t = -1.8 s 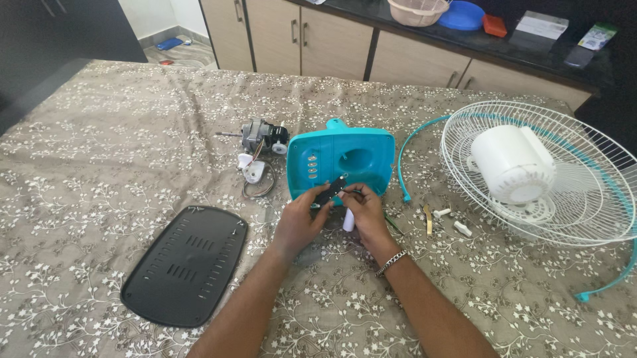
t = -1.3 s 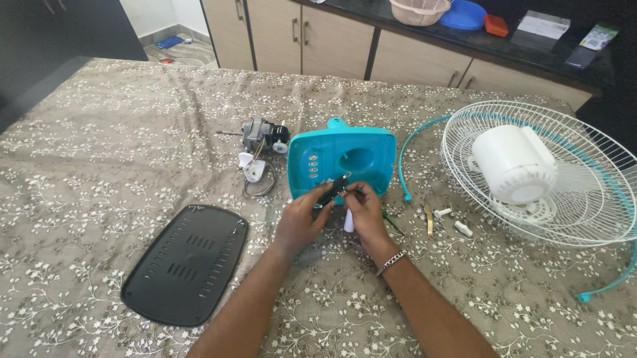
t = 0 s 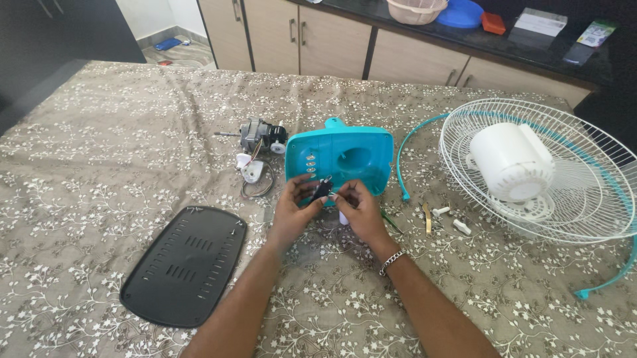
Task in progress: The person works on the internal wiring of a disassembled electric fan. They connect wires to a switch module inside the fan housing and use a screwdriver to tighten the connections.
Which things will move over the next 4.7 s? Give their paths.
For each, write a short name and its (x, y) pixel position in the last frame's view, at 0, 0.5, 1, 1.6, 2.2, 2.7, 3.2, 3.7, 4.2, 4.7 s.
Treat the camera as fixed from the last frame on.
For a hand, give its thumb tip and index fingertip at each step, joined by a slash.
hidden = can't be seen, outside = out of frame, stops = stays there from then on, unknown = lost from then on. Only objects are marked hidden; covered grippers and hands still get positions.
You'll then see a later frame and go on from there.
teal fan base housing: (339, 163) (339, 163) (339, 163) (339, 163) (339, 163) (339, 163) (339, 163) (338, 168) (332, 175) (334, 172)
black switch module with wired white capacitor: (322, 191) (323, 191) (321, 193) (319, 193) (316, 190) (316, 191) (327, 195) (327, 192) (311, 177) (305, 172)
left hand: (324, 201)/(311, 177) (326, 200)/(312, 179) (325, 203)/(311, 179) (325, 204)/(315, 178) (321, 200)/(315, 177) (326, 198)/(314, 180) (308, 188)/(308, 175) (297, 185)/(289, 163) (296, 183)/(288, 166) (309, 183)/(295, 163)
right hand: (334, 198)/(341, 192) (334, 201)/(336, 195) (332, 203)/(333, 196) (331, 201)/(330, 195) (327, 223)/(331, 195) (325, 220)/(328, 194) (337, 209)/(332, 198) (329, 205)/(331, 198) (315, 189)/(321, 187) (312, 188)/(312, 182)

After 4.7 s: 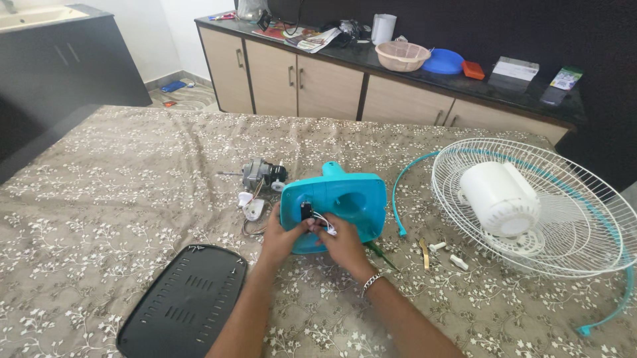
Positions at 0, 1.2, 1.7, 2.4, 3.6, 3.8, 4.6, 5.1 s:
green-handled screwdriver: (380, 255) (380, 255) (380, 255) (380, 255) (353, 265) (345, 272) (361, 261) (358, 249)
left hand: (310, 222)/(297, 203) (313, 224)/(292, 199) (311, 225)/(293, 201) (314, 222)/(283, 198) (238, 262)/(230, 253) (236, 265)/(231, 247) (242, 254)/(243, 249) (330, 252)/(328, 243)
right hand: (313, 227)/(313, 221) (343, 220)/(346, 204) (349, 220)/(355, 205) (395, 243)/(402, 238) (346, 255)/(342, 256) (338, 262)/(338, 267) (357, 238)/(354, 248) (334, 246)/(327, 240)

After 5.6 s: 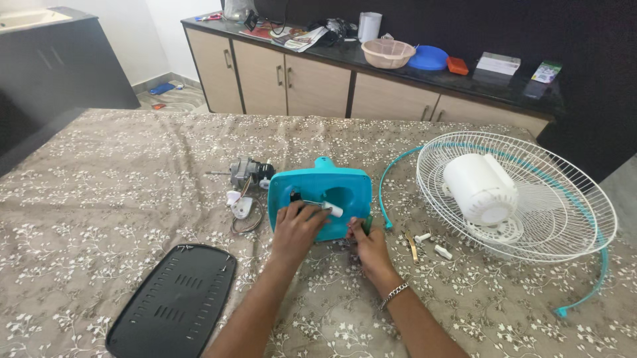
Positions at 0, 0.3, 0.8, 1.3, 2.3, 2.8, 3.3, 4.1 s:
green-handled screwdriver: (366, 229) (366, 229) (352, 211) (341, 208) (334, 204) (332, 199) (327, 195) (336, 190)
left hand: (325, 224)/(327, 214) (326, 210)/(326, 206) (327, 200)/(325, 198) (320, 211)/(323, 193) (315, 210)/(316, 192) stops
right hand: (353, 217)/(346, 227) (341, 228)/(345, 231) (335, 213)/(342, 190) (332, 210)/(335, 200) (327, 203)/(327, 205) (326, 201)/(323, 200) (323, 198)/(320, 198) (336, 190)/(331, 195)

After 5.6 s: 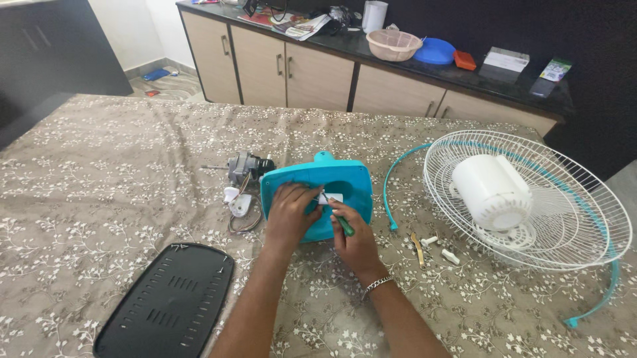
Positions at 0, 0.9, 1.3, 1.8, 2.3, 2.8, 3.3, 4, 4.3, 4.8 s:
green-handled screwdriver: (340, 219) (333, 213) (322, 200) (322, 201) (324, 203) (323, 203) (323, 199) (327, 201) (325, 199) (332, 212)
left hand: (319, 208)/(319, 186) (318, 208)/(319, 186) (314, 206)/(321, 189) (315, 211)/(319, 189) (315, 210)/(319, 189) (317, 208)/(320, 189) (318, 208)/(318, 187) (317, 207)/(319, 187) (314, 208)/(319, 188) (299, 199)/(288, 184)
right hand: (333, 219)/(336, 210) (326, 215)/(334, 207) (320, 227)/(307, 213) (323, 224)/(313, 215) (323, 228)/(310, 217) (320, 226)/(315, 213) (325, 223)/(319, 206) (325, 220)/(323, 208) (330, 223)/(315, 213) (329, 217)/(330, 209)

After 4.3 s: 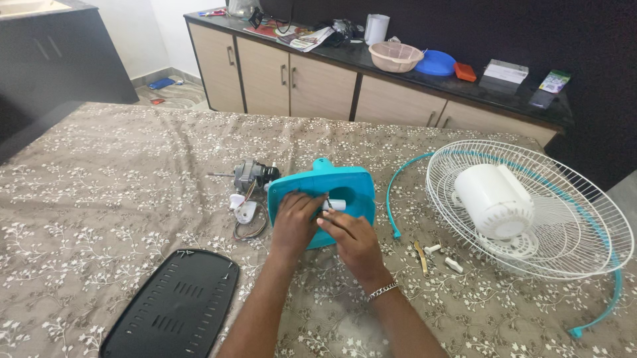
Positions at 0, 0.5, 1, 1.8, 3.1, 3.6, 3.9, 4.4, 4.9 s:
teal fan base housing: (321, 207) (324, 210) (324, 209) (322, 215) (324, 214) (324, 215) stops
green-handled screwdriver: (330, 207) (338, 220) (338, 214) (345, 232) (337, 223) (336, 222) (337, 234) (339, 274) (339, 274)
left hand: (320, 216)/(324, 196) (305, 207)/(295, 192) (276, 209)/(283, 203) (274, 208)/(281, 204) (278, 208)/(284, 206) (278, 211)/(285, 206) stops
right hand: (335, 230)/(321, 220) (335, 225)/(336, 217) (336, 229)/(332, 212) (344, 237)/(330, 230) (336, 238)/(326, 232) (329, 234)/(330, 230) (327, 235)/(333, 222) (336, 237)/(342, 232) (306, 220)/(303, 212)

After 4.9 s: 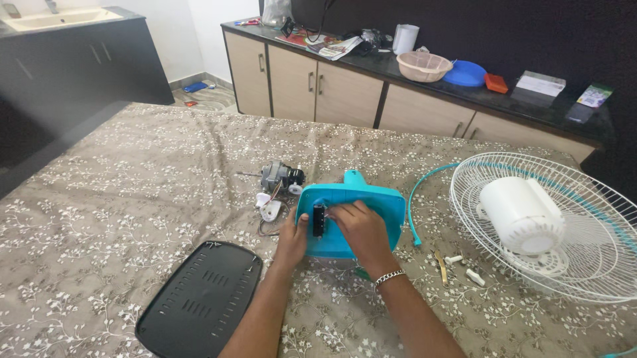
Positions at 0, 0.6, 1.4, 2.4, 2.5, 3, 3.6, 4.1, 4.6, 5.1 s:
left hand: (307, 213)/(309, 209) (326, 229)/(310, 208) (328, 230)/(314, 209) stops
right hand: (332, 220)/(330, 212) (338, 227)/(335, 220) (338, 228)/(335, 222) (337, 229)/(338, 222) stops

